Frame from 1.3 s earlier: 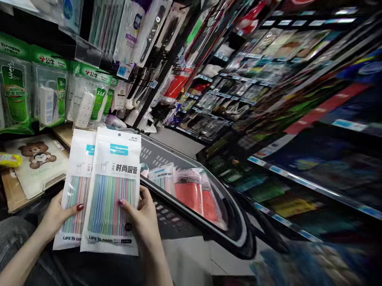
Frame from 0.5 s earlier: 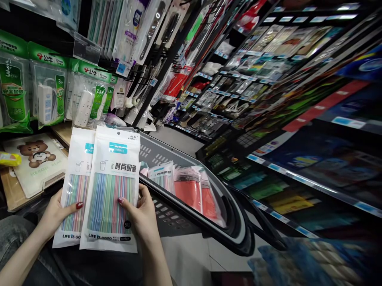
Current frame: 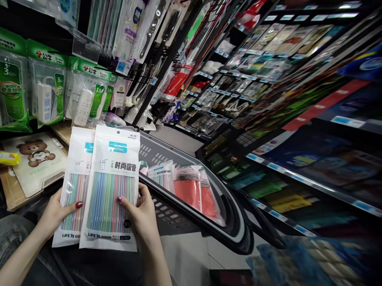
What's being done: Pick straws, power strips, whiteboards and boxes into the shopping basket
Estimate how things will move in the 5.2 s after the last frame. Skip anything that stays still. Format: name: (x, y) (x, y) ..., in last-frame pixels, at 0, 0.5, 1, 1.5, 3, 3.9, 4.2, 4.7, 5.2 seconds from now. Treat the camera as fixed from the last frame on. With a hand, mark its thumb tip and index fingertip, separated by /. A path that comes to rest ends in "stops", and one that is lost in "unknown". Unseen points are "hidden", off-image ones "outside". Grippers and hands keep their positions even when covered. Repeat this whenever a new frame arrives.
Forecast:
pack of dark multicolored straws: (112, 189) (112, 189) (111, 189) (112, 189) (112, 189) (111, 188) (111, 188) (111, 189) (174, 206)
pack of pastel rainbow straws: (73, 188) (74, 188) (74, 188) (74, 188) (74, 188) (74, 188) (74, 188) (74, 188) (85, 188)
right hand: (119, 194)/(128, 186) (120, 194)/(129, 185) (120, 194)/(129, 186) (120, 194)/(129, 186) (120, 194)/(129, 185) (120, 194)/(129, 185) (119, 193)/(128, 185) (120, 193)/(128, 184) (169, 199)/(142, 189)

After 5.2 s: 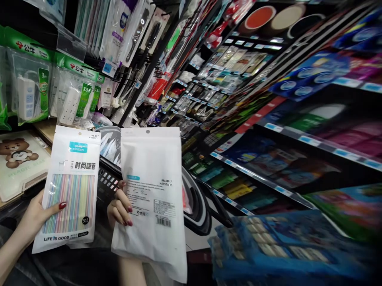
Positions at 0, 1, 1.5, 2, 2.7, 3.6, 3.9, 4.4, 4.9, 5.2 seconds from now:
pack of dark multicolored straws: (151, 199) (153, 200) (153, 200) (156, 201) (160, 203) (166, 202) (137, 202) (162, 154) (144, 167) (139, 169)

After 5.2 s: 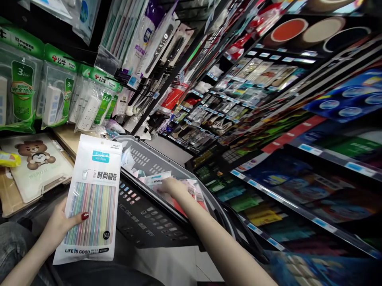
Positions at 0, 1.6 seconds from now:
pack of pastel rainbow straws: (92, 199) (117, 210)
right hand: (158, 182)/(163, 180) (136, 209)/(130, 206)

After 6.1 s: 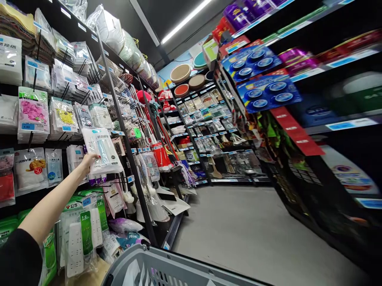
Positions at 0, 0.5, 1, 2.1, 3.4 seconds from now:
pack of green and blue striped straws: hidden (66, 284) outside hidden hidden

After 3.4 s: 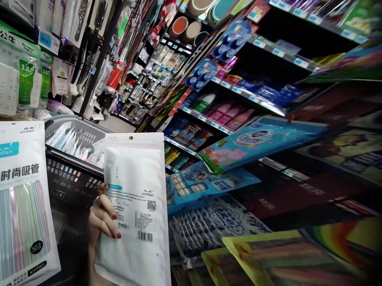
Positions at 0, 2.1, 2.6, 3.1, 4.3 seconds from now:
pack of green and blue striped straws: (134, 211) (179, 211) hidden hidden hidden
right hand: (121, 203)/(103, 187) (141, 189)/(148, 179) unknown

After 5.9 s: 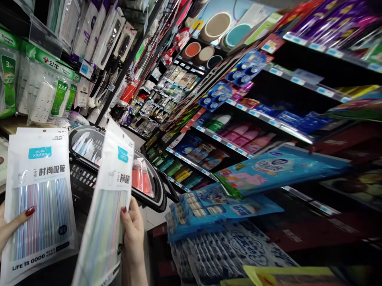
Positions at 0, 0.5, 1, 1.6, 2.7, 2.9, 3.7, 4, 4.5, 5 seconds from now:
pack of pale green and pink straws: (107, 211) (121, 197) (115, 154) (107, 158) hidden hidden hidden hidden hidden hidden
pack of mostly blue straws: hidden hidden (42, 204) (45, 204) (73, 200) (82, 195) (141, 211) (142, 207) (148, 209) (127, 204)
pack of mostly pink straws: hidden hidden hidden hidden (37, 191) (39, 191) (44, 196) stops
right hand: (130, 203)/(116, 194) (140, 193)/(142, 190) (122, 152)/(126, 150) (101, 155)/(103, 156) (92, 194)/(93, 195) (98, 190)/(100, 190) (126, 197)/(107, 189) (133, 190)/(118, 182) (133, 201)/(113, 189) (114, 192)/(105, 192)

